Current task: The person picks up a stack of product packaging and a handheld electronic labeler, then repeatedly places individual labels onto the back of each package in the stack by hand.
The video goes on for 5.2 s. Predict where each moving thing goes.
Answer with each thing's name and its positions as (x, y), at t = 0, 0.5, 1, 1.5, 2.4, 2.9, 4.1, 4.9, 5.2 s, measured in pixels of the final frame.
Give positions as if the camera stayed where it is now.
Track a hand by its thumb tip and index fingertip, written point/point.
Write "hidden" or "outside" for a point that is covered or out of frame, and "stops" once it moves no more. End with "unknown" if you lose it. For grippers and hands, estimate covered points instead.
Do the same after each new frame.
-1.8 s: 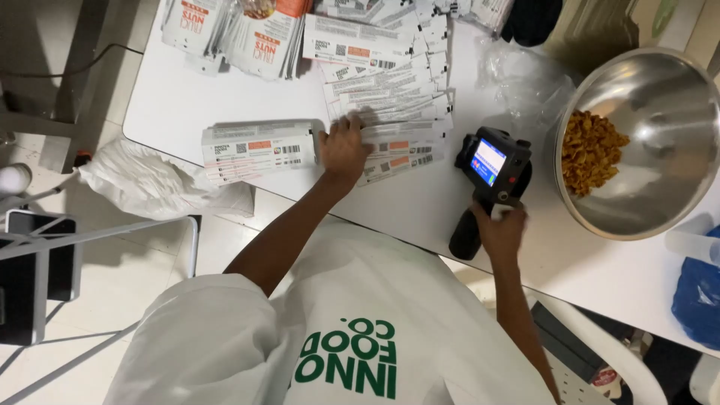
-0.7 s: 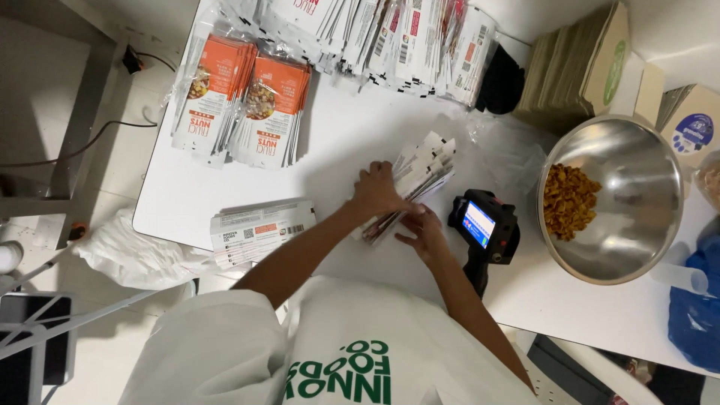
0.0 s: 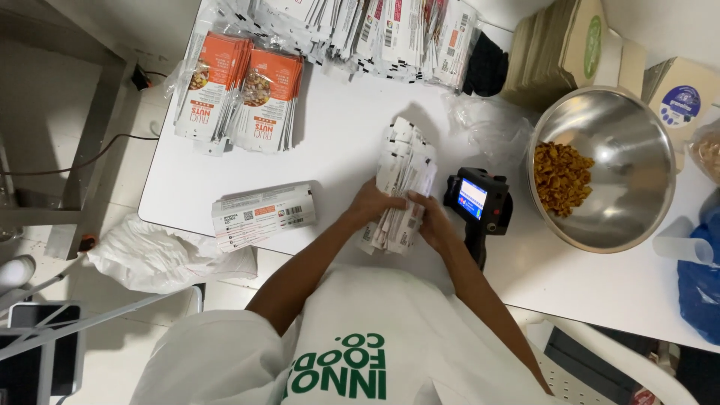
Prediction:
thick bundle of orange and white pouches: (399, 189) (403, 199) (401, 198) (405, 181) (426, 203) (417, 219) (440, 197) (401, 192) (386, 221)
clear plastic sleeve: (489, 124) (489, 124) (489, 124) (489, 124) (489, 124) (489, 124) (498, 124) (383, 128) (357, 163)
left hand: (420, 203)/(394, 180) (400, 183)/(376, 176) (423, 199)/(387, 171) (416, 203)/(409, 165) (412, 278)/(458, 186) (411, 130)/(431, 107) (489, 109)/(493, 91) (370, 127)/(377, 136) (376, 188)/(373, 178)
right hand: (404, 187)/(408, 187) (440, 199)/(410, 191) (414, 200)/(404, 200) (421, 215)/(423, 171) (453, 199)/(443, 191) (432, 204)/(420, 202) (429, 170)/(444, 175) (386, 191)/(392, 162) (369, 217)/(380, 169)

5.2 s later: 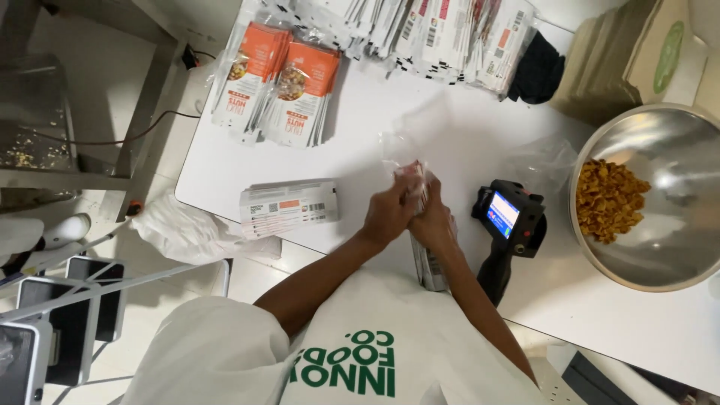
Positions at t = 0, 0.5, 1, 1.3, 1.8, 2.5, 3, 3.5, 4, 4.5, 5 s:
black handheld label printer: (510, 225) (510, 225) (510, 225) (531, 232) (545, 251) (506, 247) (518, 249) (540, 256) (505, 248) (520, 253) (543, 260)
thick bundle of orange and white pouches: (423, 225) (401, 182) (380, 125) stops
flat stack of white barcoded pouches: (289, 207) (289, 207) (324, 203) (377, 230) (444, 219) (457, 225) (463, 225) stops
clear plastic sleeve: (405, 163) (402, 165) (383, 120) stops
single white barcoded pouch: hidden hidden hidden hidden hidden (464, 217) (468, 159) (460, 136) stops
single white barcoded pouch: hidden hidden hidden hidden hidden hidden hidden (474, 182) (450, 158) (450, 158) hidden
left hand: (419, 192)/(418, 181) (373, 221)/(363, 190) (329, 229)/(325, 186) (377, 254)/(387, 214) (445, 243)/(458, 206) (451, 218)/(450, 208) (456, 212)/(454, 185) (439, 193)/(444, 178) (439, 223)/(443, 215) (446, 210)/(446, 192) (437, 196)/(441, 183)
right hand: (407, 220)/(428, 173) (386, 203)/(417, 179) (432, 211)/(441, 201) (507, 264)/(517, 266) (508, 274)/(512, 270) (481, 272)/(485, 279) (494, 274)/(495, 280) (505, 277)/(508, 286) (483, 275)/(487, 284) (492, 278)/(495, 285) (511, 282)/(514, 288)

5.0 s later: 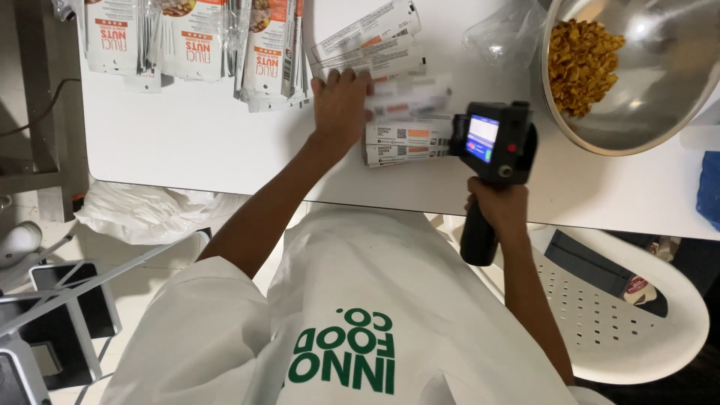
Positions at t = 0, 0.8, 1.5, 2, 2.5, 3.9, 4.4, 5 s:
black handheld label printer: (494, 153) (455, 155) (460, 150) (452, 153) (469, 155) (490, 155) stops
left hand: (367, 116)/(367, 99) (387, 138)/(382, 116) (383, 142)/(382, 131) (385, 149)/(383, 135) (383, 146)/(384, 138) (374, 120)/(372, 119) (393, 139)/(388, 132) (391, 142)/(386, 137)
right hand: (466, 187)/(470, 193) (439, 192)/(443, 197) (441, 185)/(447, 190) (438, 189)/(441, 194) (451, 188)/(454, 193) (460, 190)/(467, 193) (465, 191)/(468, 194) (463, 185)/(470, 190)

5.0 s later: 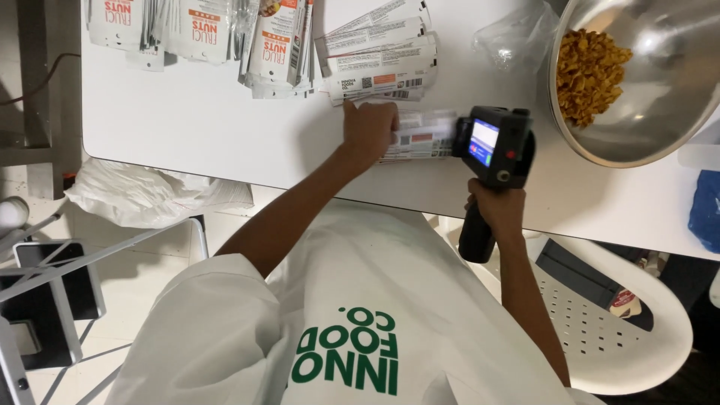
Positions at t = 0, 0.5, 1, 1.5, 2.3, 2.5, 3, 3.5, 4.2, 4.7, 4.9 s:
black handheld label printer: (496, 155) (458, 147) (497, 149) (496, 149) (514, 150) (516, 153) (476, 147) (460, 151) (490, 156) (478, 155) (490, 156)
left hand: (395, 139)/(391, 134) (387, 136)/(388, 124) (375, 115)/(374, 109) (394, 136)/(391, 127) (384, 141)/(388, 134) (394, 138)/(393, 135) (389, 132)/(389, 125) (386, 142)/(387, 132) (391, 141)/(389, 133) (387, 144)/(391, 130) (371, 115)/(366, 93)
right hand: (465, 187)/(471, 193) (438, 181)/(445, 188) (463, 181)/(468, 187) (465, 182)/(469, 187) (481, 187)/(486, 190) (481, 191)/(484, 191) (453, 180)/(458, 186) (440, 186)/(446, 192) (464, 190)/(467, 196) (456, 188)/(460, 195) (468, 192)/(471, 191)

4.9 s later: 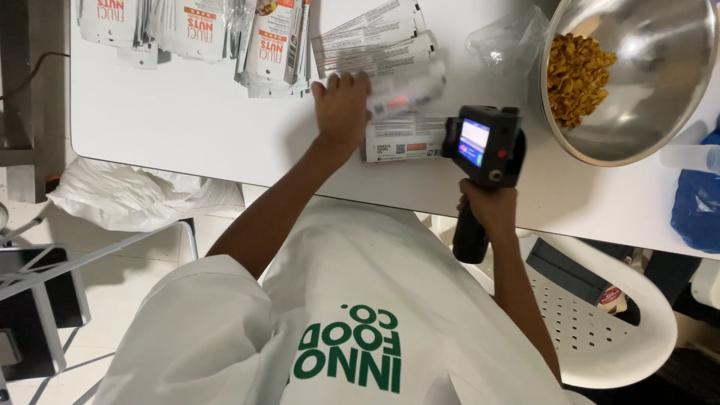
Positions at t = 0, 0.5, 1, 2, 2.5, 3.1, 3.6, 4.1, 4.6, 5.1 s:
black handheld label printer: (485, 154) (471, 156) (488, 157) (478, 150) (449, 150) (445, 151) (449, 153) (455, 155) (467, 154) (474, 155)
left hand: (366, 114)/(362, 92) (377, 145)/(379, 135) (371, 118)/(370, 106) (382, 136)/(385, 131) (382, 144)/(383, 123) (382, 143)/(382, 126) (385, 148)/(383, 126) (390, 147)/(382, 113) (378, 125)/(374, 102) (376, 124)/(374, 98)
right hand: (463, 190)/(466, 189) (445, 190)/(453, 194) (459, 191)/(464, 194) (455, 186)/(462, 190) (433, 186)/(438, 190) (427, 187)/(433, 192) (433, 190)/(437, 193) (434, 189)/(441, 193) (441, 189)/(448, 193) (450, 190)/(455, 195)

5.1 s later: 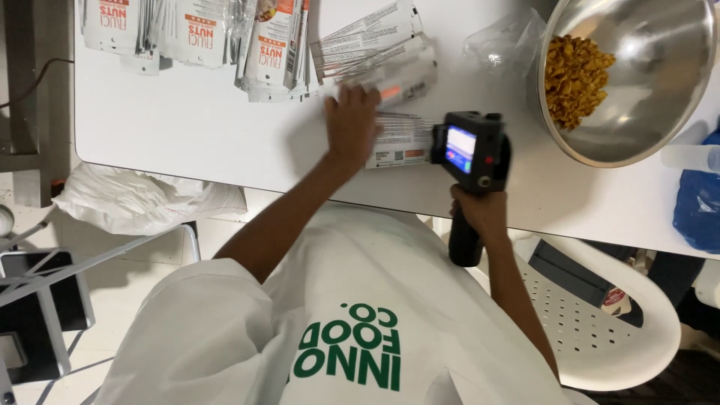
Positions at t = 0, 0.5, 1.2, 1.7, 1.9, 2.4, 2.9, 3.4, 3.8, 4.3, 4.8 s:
black handheld label printer: (474, 158) (480, 161) (448, 157) (448, 159) (481, 158) (470, 157) (457, 157) (459, 156) (447, 157) (452, 159) (454, 157)
left hand: (376, 128)/(374, 103) (369, 125)/(367, 107) (382, 151)/(380, 127) (387, 153)/(385, 132) (385, 150)/(385, 144) (382, 143)/(386, 128) (382, 147)/(383, 132) (379, 143)/(384, 125) (381, 141)/(387, 119) (383, 146)/(382, 119) (384, 143)/(378, 116)
right hand: (450, 193)/(455, 198) (453, 193)/(459, 198) (434, 192)/(439, 196) (433, 195)/(437, 199) (457, 191)/(459, 196) (450, 191)/(454, 195) (439, 190)/(443, 196) (440, 190)/(444, 195) (430, 194)/(433, 199) stops

